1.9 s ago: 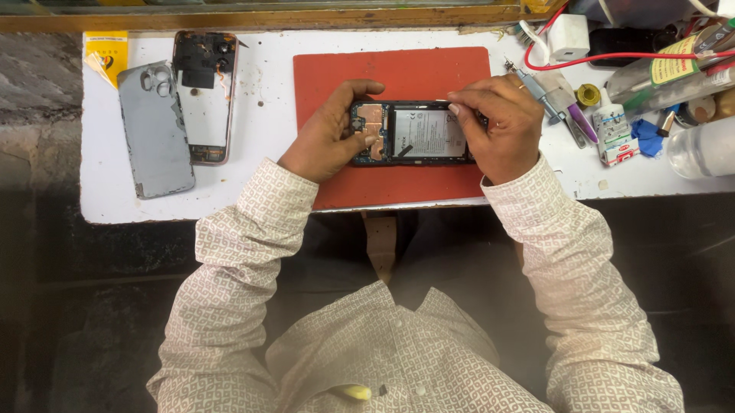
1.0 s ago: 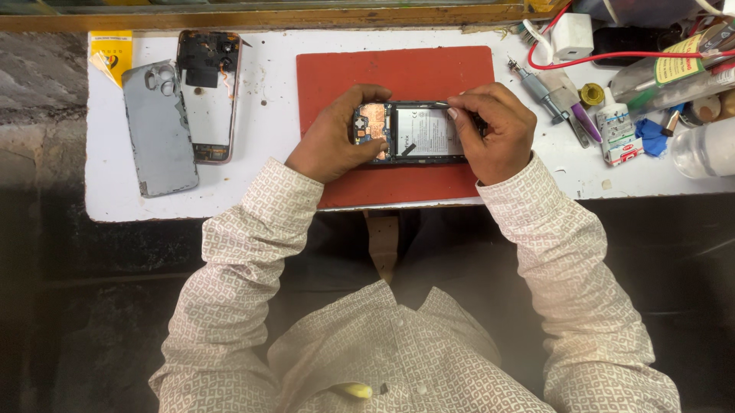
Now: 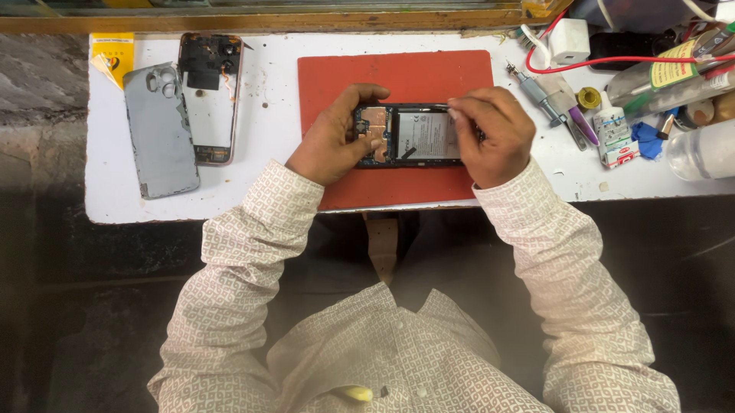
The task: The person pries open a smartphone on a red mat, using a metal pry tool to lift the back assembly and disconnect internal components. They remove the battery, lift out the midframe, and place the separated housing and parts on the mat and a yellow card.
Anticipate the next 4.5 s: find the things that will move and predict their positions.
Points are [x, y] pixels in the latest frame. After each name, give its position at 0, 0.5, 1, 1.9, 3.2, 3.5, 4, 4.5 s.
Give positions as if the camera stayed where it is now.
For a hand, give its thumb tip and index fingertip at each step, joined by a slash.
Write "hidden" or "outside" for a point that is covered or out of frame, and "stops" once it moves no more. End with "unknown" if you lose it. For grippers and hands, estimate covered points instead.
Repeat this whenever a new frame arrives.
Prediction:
thin flat metal pry tool: [442, 107] [478, 117] [460, 114] [456, 103] [430, 163] [428, 161] [427, 163] [421, 159]
left hand: [380, 140]/[385, 94] [379, 145]/[380, 94] [379, 142]/[382, 103] [379, 141]/[374, 105] [376, 140]/[384, 102] [378, 140]/[382, 101] stops
right hand: [456, 111]/[455, 103] [493, 122]/[492, 117] [479, 119]/[474, 113] [467, 106]/[464, 95] [443, 165]/[439, 163] [441, 161]/[438, 158] [439, 164]/[434, 163] [431, 163]/[427, 158]

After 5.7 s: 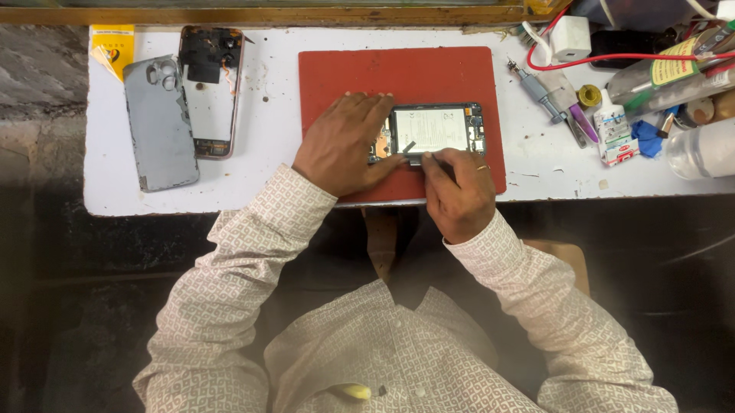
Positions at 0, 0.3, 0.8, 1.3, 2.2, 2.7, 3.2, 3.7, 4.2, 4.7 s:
phone battery: [432, 131] [432, 131] [436, 128] [438, 117] [393, 48] [215, 46] [143, 87] [148, 105] [163, 108] [167, 111]
thin flat metal pry tool: [417, 159] [418, 160] [418, 159] [421, 161] [417, 162] [419, 161] [433, 156] [452, 149] [523, 108] hidden
left hand: [400, 159]/[386, 93] [404, 156]/[394, 97] [403, 140]/[407, 97] [408, 135]/[408, 105] [361, 30]/[357, 40] [149, 42]/[170, 54] [93, 89]/[109, 99] [102, 107]/[117, 115] [125, 111]/[104, 122] [124, 109]/[83, 93]
right hand: [432, 164]/[426, 152] [434, 166]/[428, 153] [430, 168]/[427, 152] [432, 166]/[433, 155] [428, 165]/[429, 159] [429, 162]/[432, 159] [441, 157]/[444, 152] [454, 150]/[459, 147] [524, 115]/[531, 107] [460, 161]/[481, 95]

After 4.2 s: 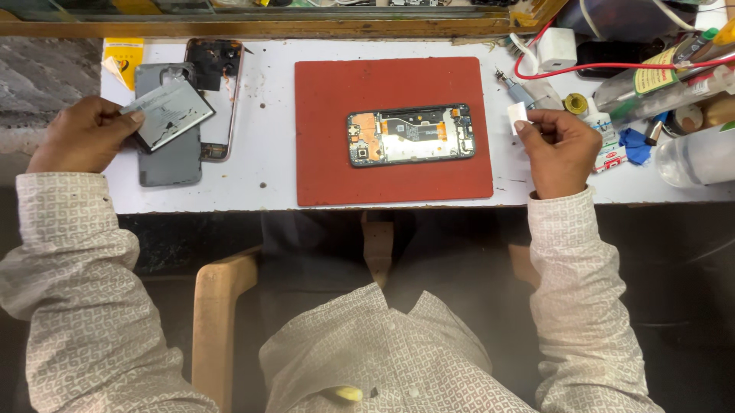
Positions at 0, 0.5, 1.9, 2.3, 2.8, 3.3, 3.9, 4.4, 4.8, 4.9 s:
opened smartphone chassis: [411, 135] [411, 135] [398, 35] [405, 55] [408, 57] [409, 58] [417, 89] [412, 46] [410, 53] [410, 53]
left hand: [136, 118]/[116, 128] [134, 116]/[96, 101] [386, 44]/[385, 11] [390, 71]/[393, 56] [392, 69]/[394, 60] [392, 68]/[394, 60] [398, 67]/[375, 16] [391, 64]/[388, 60] [395, 71]/[387, 59] [395, 71]/[387, 60]
right hand: [519, 124]/[527, 116] [455, 169]/[474, 104] [415, 74]/[415, 57] [418, 80]/[418, 68] [412, 81]/[416, 66] [415, 81]/[417, 65] [438, 76]/[454, 22] [423, 69]/[429, 48] stops

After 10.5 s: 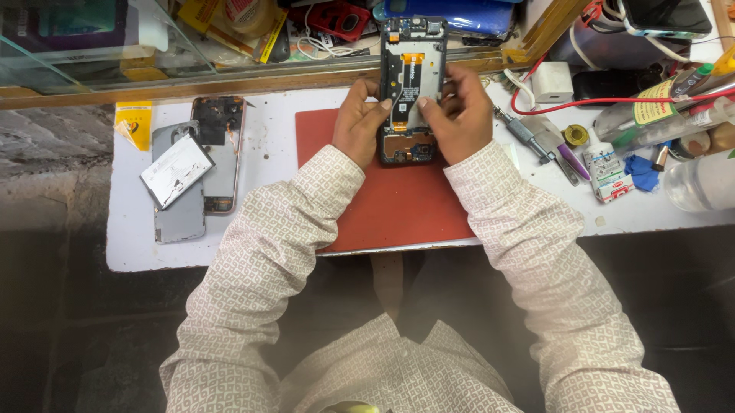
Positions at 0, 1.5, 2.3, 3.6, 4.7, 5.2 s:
opened smartphone chassis: [411, 92] [403, 89] [416, 91] [405, 87] [430, 108] [433, 109]
left hand: [387, 102]/[386, 95] [384, 97]/[381, 95] [389, 99]/[386, 94] [380, 89]/[381, 81] [402, 121]/[404, 103] [404, 123]/[408, 104]
right hand: [422, 100]/[436, 71] [398, 139]/[400, 128] [449, 99]/[451, 94] [446, 97]/[454, 86] [456, 90]/[458, 64] [467, 82]/[453, 65]

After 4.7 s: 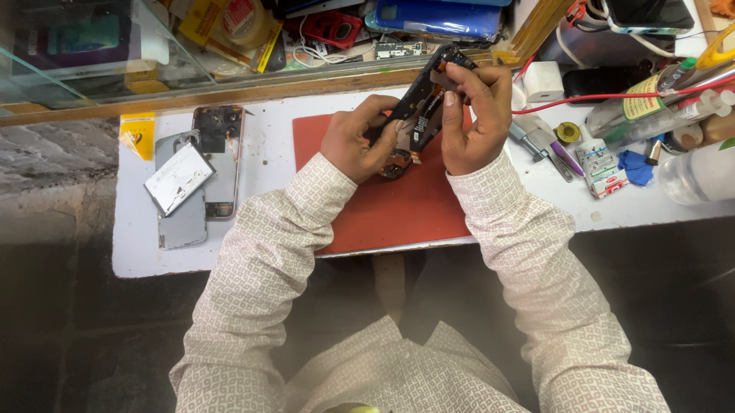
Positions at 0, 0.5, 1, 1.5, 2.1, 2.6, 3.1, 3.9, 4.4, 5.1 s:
opened smartphone chassis: [425, 111] [428, 112] [427, 115] [430, 112] [429, 110] [431, 110] [431, 110] [436, 110] [442, 110] [427, 133]
left hand: [398, 124]/[400, 107] [400, 126]/[404, 108] [402, 128]/[406, 108] [401, 124]/[403, 107] [399, 124]/[401, 106] [401, 124]/[402, 106] [402, 127]/[404, 106] [410, 124]/[411, 104] [416, 123]/[416, 102] [410, 113]/[415, 103]
right hand: [450, 92]/[451, 68] [460, 84]/[445, 68] [467, 74]/[460, 71] [472, 83]/[462, 73] [459, 92]/[452, 69] [462, 84]/[456, 64] [460, 85]/[452, 68] [481, 68]/[471, 69] [481, 70]/[473, 63] [447, 147]/[416, 96]

